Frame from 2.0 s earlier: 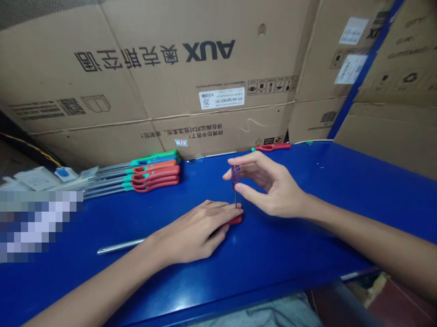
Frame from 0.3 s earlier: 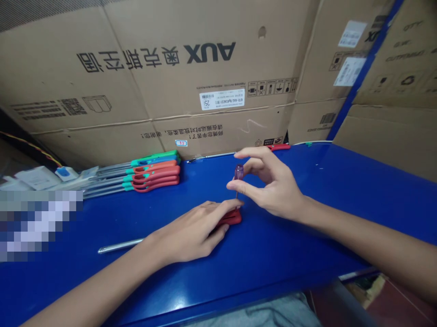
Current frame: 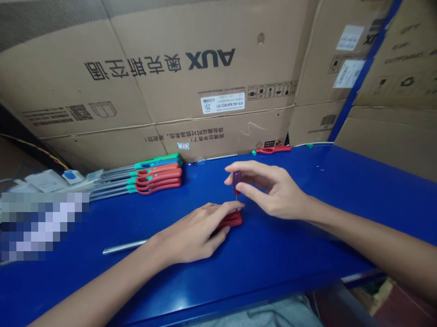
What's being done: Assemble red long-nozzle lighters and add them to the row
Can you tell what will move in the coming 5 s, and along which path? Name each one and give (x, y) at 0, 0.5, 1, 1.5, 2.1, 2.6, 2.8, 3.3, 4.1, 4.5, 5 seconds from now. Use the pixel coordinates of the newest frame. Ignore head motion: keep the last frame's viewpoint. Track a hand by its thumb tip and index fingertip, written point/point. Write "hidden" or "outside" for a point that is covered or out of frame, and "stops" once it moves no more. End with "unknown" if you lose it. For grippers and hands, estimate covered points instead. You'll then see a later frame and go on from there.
purple-handled screwdriver: (237, 182) (238, 178) (237, 177) (235, 181) (233, 185) (235, 180) (235, 181) (256, 154) (248, 170) (246, 173) (244, 175)
red long-nozzle lighter: (231, 220) (231, 220) (230, 220) (230, 220) (230, 221) (229, 220) (230, 220) (210, 223) (195, 203) (178, 205) (164, 198)
left hand: (227, 229)/(244, 210) (227, 229)/(244, 210) (227, 228)/(244, 210) (227, 229)/(243, 213) (227, 229)/(244, 217) (227, 229)/(244, 215) (227, 229)/(246, 216) (219, 233)/(215, 219) (198, 212)/(198, 201) (177, 210)/(182, 203) (158, 203)/(156, 201)
right hand: (240, 186)/(226, 172) (234, 187)/(228, 170) (236, 186)/(228, 170) (235, 188)/(225, 177) (233, 190)/(225, 186) (233, 188)/(232, 185) (232, 187)/(231, 187) (250, 163)/(250, 156) (242, 175)/(240, 170) (241, 178)/(238, 173) (240, 181)/(237, 174)

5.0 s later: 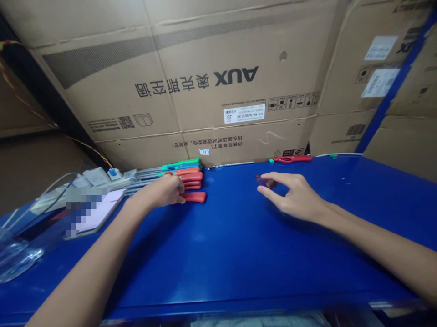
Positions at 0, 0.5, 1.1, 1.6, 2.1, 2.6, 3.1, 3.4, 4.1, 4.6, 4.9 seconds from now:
purple-handled screwdriver: (264, 182) (264, 182) (270, 172) (296, 159) hidden hidden hidden hidden (272, 162) (269, 184) (257, 194)
red long-nozzle lighter: (190, 197) (187, 192) (186, 192) (174, 195) stops
red lighter shell half: (294, 160) (294, 160) (294, 160) (284, 160) (271, 172) (260, 213) (277, 203) (270, 207) (263, 228) stops
red lighter shell half: hidden hidden hidden hidden hidden hidden hidden hidden (284, 202) (280, 201) (258, 208)
left hand: (181, 202)/(180, 200) (178, 199)/(176, 199) (177, 198)/(173, 198) (222, 207)/(215, 213) (233, 207)/(232, 197) (237, 221)/(234, 222) (224, 223)/(227, 225) (227, 224)/(224, 226) (228, 226)/(230, 225) stops
right hand: (260, 187)/(256, 181) (260, 188)/(256, 182) (266, 176)/(264, 172) (291, 164)/(290, 161) (278, 176)/(279, 180) (228, 186)/(250, 199) (207, 212)/(229, 225) (218, 214)/(239, 223) (256, 165)/(275, 174) (269, 204)/(274, 194) (259, 201)/(262, 202)

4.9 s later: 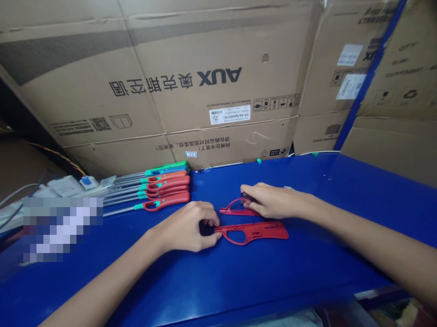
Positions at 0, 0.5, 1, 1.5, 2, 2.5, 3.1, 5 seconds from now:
purple-handled screwdriver: (246, 196) (249, 208) (256, 209) (255, 209) (255, 210) (253, 210) (252, 210) (308, 155)
red lighter shell half: (247, 210) (243, 212) (246, 219) (245, 218) (244, 217) (243, 216) (242, 215) (239, 213)
green plastic trigger: (315, 153) (315, 153) (315, 153) (315, 153) (315, 153) (315, 153) (315, 153) (301, 161)
left hand: (219, 234)/(218, 232) (226, 226)/(228, 219) (222, 225)/(223, 228) (222, 226)/(220, 230) (221, 224)/(218, 229) (219, 222)/(218, 228) (219, 222)/(218, 228) (220, 224)/(220, 231)
right hand: (248, 203)/(250, 203) (259, 218)/(258, 217) (267, 221)/(264, 217) (265, 220)/(265, 216) (265, 220)/(263, 217) (263, 219)/(262, 216) (262, 218)/(261, 216) (295, 152)/(294, 149)

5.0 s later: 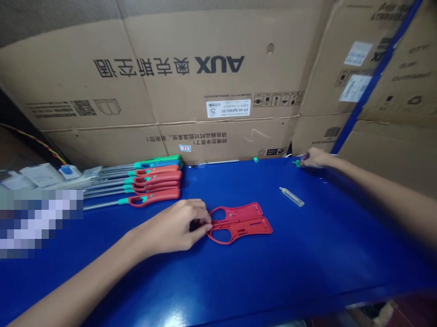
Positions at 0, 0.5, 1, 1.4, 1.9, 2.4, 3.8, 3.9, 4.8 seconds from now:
purple-handled screwdriver: (305, 157) (269, 164) (247, 214) (255, 230) (257, 232) stops
red lighter shell half: (240, 230) (239, 231) (237, 235) (237, 237) stops
green plastic trigger: (298, 163) (264, 173) (223, 212) (230, 221) (232, 230) (232, 232) stops
left hand: (209, 225)/(210, 232) (209, 226)/(210, 234) (222, 225)/(223, 221) (219, 220)/(223, 224) (217, 231)/(222, 233) (215, 244)/(214, 234) stops
right hand: (292, 153)/(292, 150) (267, 179)/(266, 174) (228, 217)/(234, 216) (241, 221)/(233, 220) (251, 230)/(245, 239) (252, 231)/(247, 240) (248, 231)/(243, 237) (247, 231)/(243, 237) (255, 231)/(240, 239)

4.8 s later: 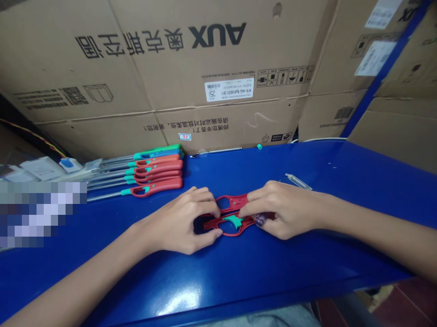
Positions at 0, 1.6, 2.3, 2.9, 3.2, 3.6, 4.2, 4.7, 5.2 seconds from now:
purple-handled screwdriver: (260, 220) (260, 226) (257, 227) (255, 225) (256, 226) (257, 224) (259, 218) (262, 204) (261, 190)
left hand: (219, 233)/(219, 224) (218, 228)/(221, 223) (216, 227)/(218, 225) (215, 228)/(218, 224) (216, 228)/(218, 224) (216, 228)/(217, 224) (214, 228)/(217, 225) (206, 229)/(215, 226) (204, 229)/(213, 227)
right hand: (260, 217)/(245, 226) (261, 224)/(243, 233) (260, 225)/(244, 236) (257, 224)/(246, 236) (258, 225)/(242, 237) (260, 224)/(241, 236) (258, 219)/(229, 225) (263, 202)/(239, 204) (259, 191)/(244, 191)

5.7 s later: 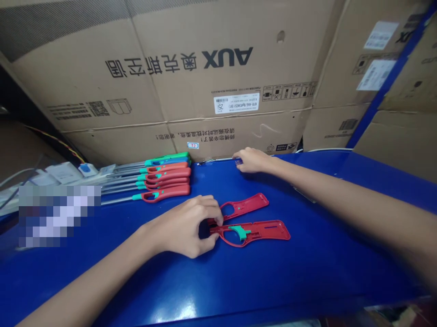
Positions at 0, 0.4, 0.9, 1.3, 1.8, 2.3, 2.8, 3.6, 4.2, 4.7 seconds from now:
purple-handled screwdriver: (238, 162) (239, 165) (239, 173) (253, 173) (272, 191) (265, 193) stops
metal nozzle tube with wired igniter: (227, 159) (229, 165) (216, 179) (198, 193) (212, 209) (212, 216) (216, 225) (217, 230) (225, 232) (227, 232)
left hand: (213, 235)/(221, 233) (217, 237)/(221, 235) (216, 192)/(218, 177) (211, 192)/(216, 187) (220, 212)/(225, 209) (218, 217)/(222, 219) (221, 227)/(227, 224) (226, 233)/(233, 231) (235, 232)/(236, 236) (238, 243)/(242, 230)
right hand: (238, 167)/(234, 162) (230, 168)/(230, 164) (228, 179)/(226, 181) (241, 189)/(237, 179) (269, 193)/(262, 184) (270, 218)/(263, 215) (265, 220)/(260, 224) (265, 232)/(263, 239) (273, 234)/(269, 240) (273, 236)/(268, 242)

